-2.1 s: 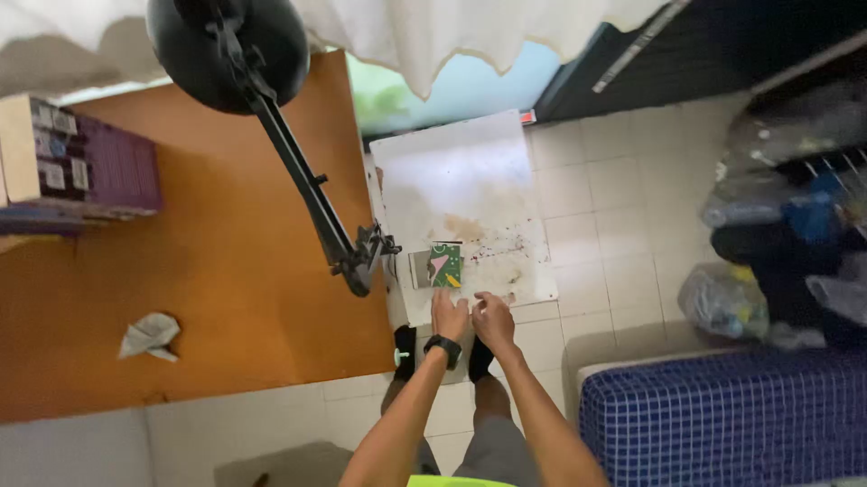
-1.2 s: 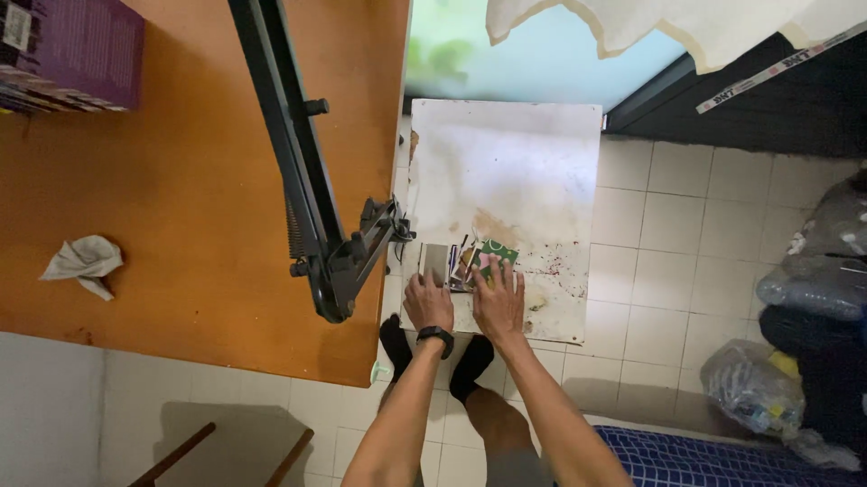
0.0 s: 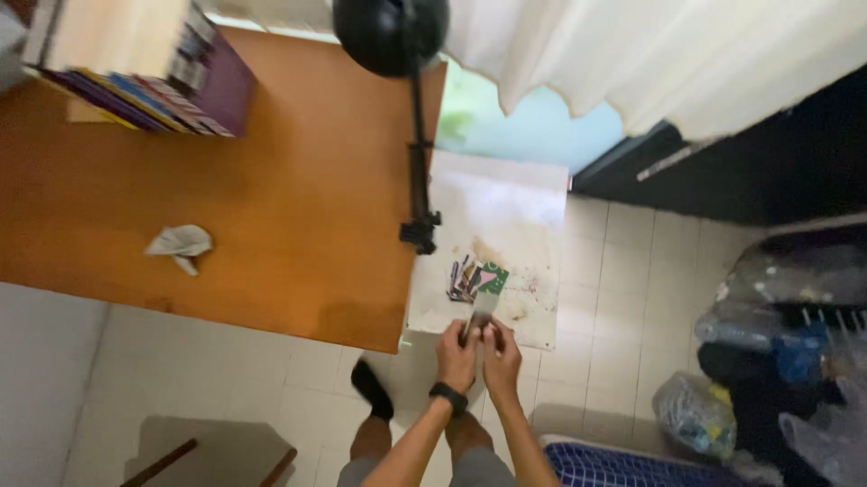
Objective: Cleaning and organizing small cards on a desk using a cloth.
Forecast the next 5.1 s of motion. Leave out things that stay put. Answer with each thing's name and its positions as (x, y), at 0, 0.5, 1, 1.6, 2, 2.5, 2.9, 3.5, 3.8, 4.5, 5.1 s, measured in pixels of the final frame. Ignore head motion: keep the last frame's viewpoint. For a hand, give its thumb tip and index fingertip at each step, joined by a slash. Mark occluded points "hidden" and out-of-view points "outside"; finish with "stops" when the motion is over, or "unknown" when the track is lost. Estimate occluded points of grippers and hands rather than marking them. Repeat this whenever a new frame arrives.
silver metal card case: (481, 314) (238, 392) (21, 395) outside outside outside outside outside outside outside outside
crumpled gray cloth: (182, 245) (182, 245) (182, 245) (75, 240) outside outside outside outside outside outside outside
left hand: (477, 328)/(467, 332) (211, 403)/(244, 378) outside/(3, 367) outside outside outside outside outside outside outside outside
right hand: (488, 329)/(491, 317) (261, 415)/(268, 389) (113, 329)/(125, 318) outside outside outside outside outside outside outside outside

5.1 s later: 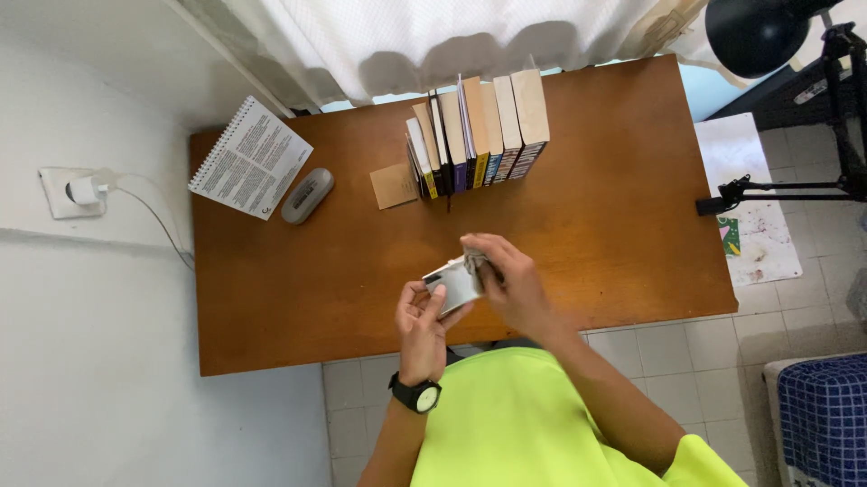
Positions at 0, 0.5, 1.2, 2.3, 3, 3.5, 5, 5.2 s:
silver metal card case: (452, 285) (481, 282) (447, 266) (343, 214) (349, 208) (354, 212) (397, 190) (397, 190)
crumpled gray cloth: (475, 261) (497, 243) (471, 277) (473, 250) stops
plain brown card: (393, 185) (393, 185) (393, 185) (393, 185) (393, 181) (393, 181) (407, 172) (415, 176)
left hand: (439, 288)/(438, 287) (469, 287)/(474, 280) (444, 279)/(443, 277) (336, 219)/(340, 218) (343, 210)/(345, 209) (349, 214)/(351, 212) (390, 192)/(393, 191) (390, 192)/(394, 191)
right hand: (484, 265)/(467, 238) (500, 247)/(492, 223) (490, 293)/(470, 269) (359, 198)/(377, 181) (372, 197)/(378, 186) (384, 196)/(366, 168) (398, 193)/(399, 181) (401, 196)/(414, 190)

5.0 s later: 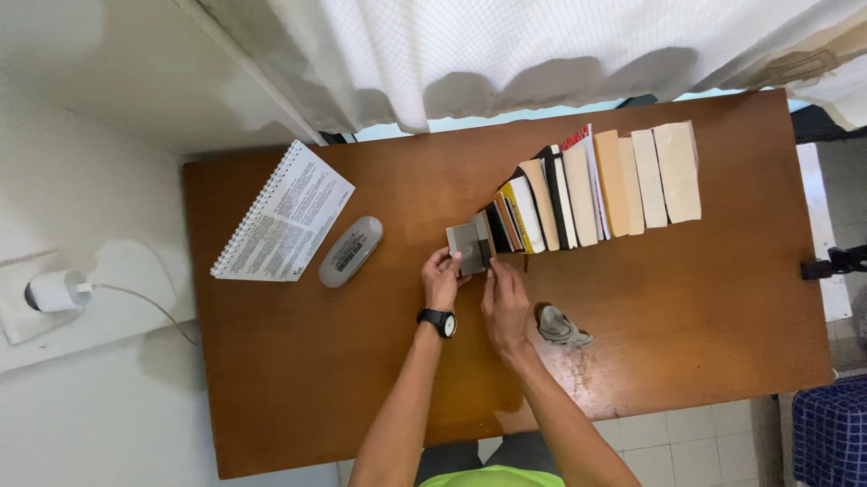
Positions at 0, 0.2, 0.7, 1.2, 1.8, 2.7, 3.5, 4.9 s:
left hand: (457, 252)/(457, 248) (456, 251)/(457, 247) (454, 241)/(452, 238) (461, 241)/(448, 242) (475, 265)/(458, 217) (469, 263)/(453, 215) (470, 264)/(453, 213) (473, 257)/(469, 221)
right hand: (492, 274)/(495, 260) (487, 271)/(500, 261) (487, 257)/(489, 261) (489, 256)/(492, 259) (490, 254)/(493, 256) (485, 258)/(490, 261) (498, 267)/(494, 259) (485, 257)/(490, 261)

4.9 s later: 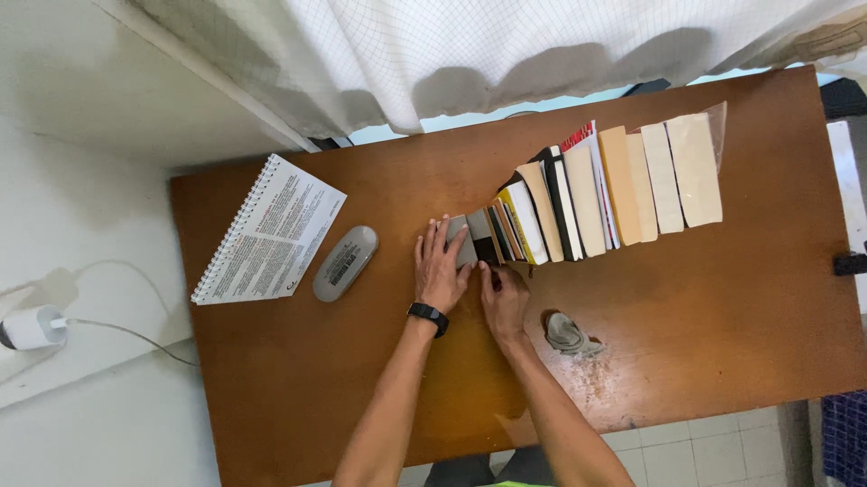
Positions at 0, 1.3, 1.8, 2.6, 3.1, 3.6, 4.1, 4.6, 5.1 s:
green patterned card: hidden hidden (823, 268) (823, 268) (823, 268) (823, 268) (826, 266) outside outside
left hand: (471, 265)/(464, 227) (471, 285)/(462, 255) (582, 426)/(564, 401) outside outside (848, 313)/(833, 281) (830, 303)/(816, 271) outside/(860, 284) outside
right hand: (483, 265)/(488, 269) (507, 296)/(509, 292) (649, 422)/(649, 415) outside outside (854, 296)/(863, 284) (834, 275)/(841, 280) outside outside

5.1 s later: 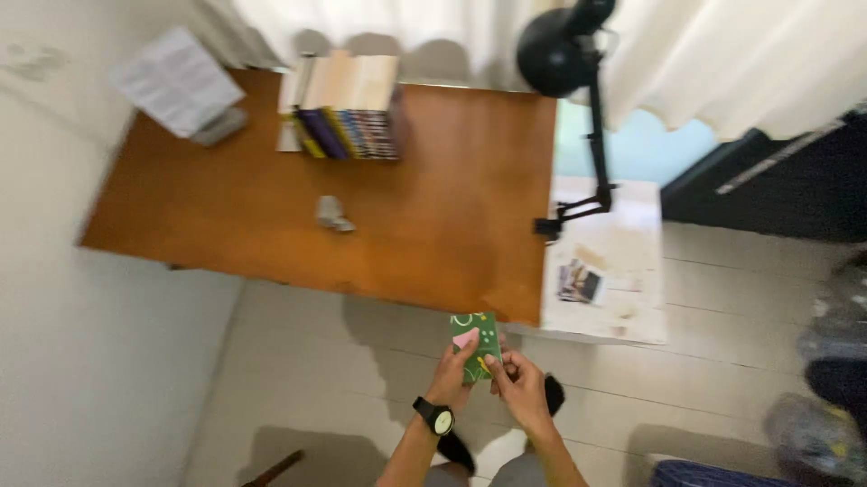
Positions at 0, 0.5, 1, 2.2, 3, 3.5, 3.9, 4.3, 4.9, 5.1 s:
green patterned card: (475, 345) (278, 341) (209, 259) (151, 149) (188, 163) (193, 184) (178, 181) (184, 187) (168, 167) (183, 162)
crumpled gray cloth: (333, 214) (333, 214) (328, 214) (171, 187) (224, 188) (270, 183) (215, 183) (238, 186) (204, 210) (206, 206)
left hand: (473, 336)/(486, 331) (243, 332)/(283, 319) (170, 245)/(212, 234) (130, 124)/(155, 120) (168, 131)/(200, 132) (174, 162)/(194, 171) (148, 159)/(192, 158) (166, 167)/(198, 178) (140, 154)/(160, 140) (162, 160)/(197, 157)
right hand: (489, 359)/(489, 369) (329, 319)/(330, 308) (316, 228)/(312, 210) (107, 181)/(103, 168) (155, 180)/(154, 167) (209, 170)/(213, 167) (145, 168)/(143, 162) (167, 171)/(173, 162) (140, 195)/(123, 180) (139, 188)/(133, 174)

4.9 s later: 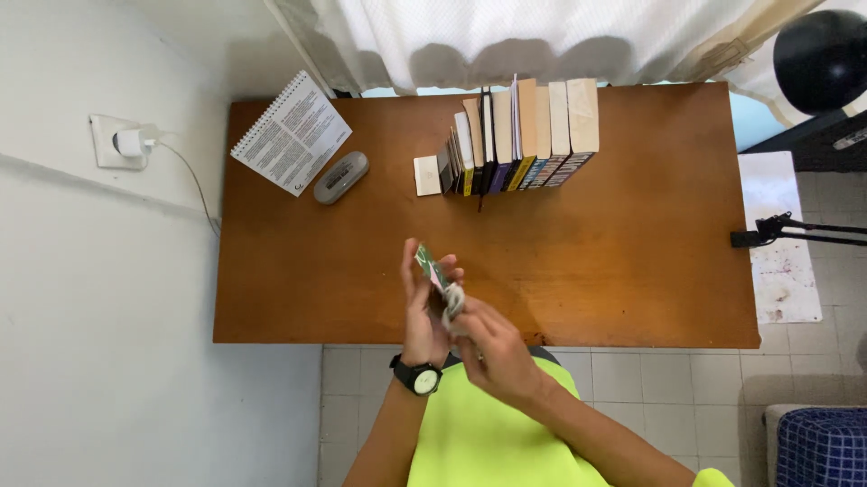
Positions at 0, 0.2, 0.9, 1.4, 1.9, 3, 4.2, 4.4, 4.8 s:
green patterned card: (435, 275) (451, 266) (446, 262) (457, 272) (432, 247) (442, 161) (447, 160) (447, 160) hidden
crumpled gray cloth: (452, 304) (451, 299) (478, 281) (502, 260) (510, 271) stops
left hand: (418, 272)/(418, 245) (436, 272)/(475, 260) (425, 267)/(448, 247) (454, 278)/(447, 277) (418, 251)/(424, 248) (427, 184)/(436, 164) (423, 206)/(426, 191) (427, 235)/(430, 222) (482, 287)/(483, 272)
right hand: (462, 334)/(455, 325) (459, 325)/(459, 315) (487, 295)/(487, 284) (505, 273)/(498, 260) (438, 254)/(436, 245) (438, 180)/(443, 183) (444, 203)/(450, 204) (461, 225)/(466, 225) (544, 294)/(547, 296)

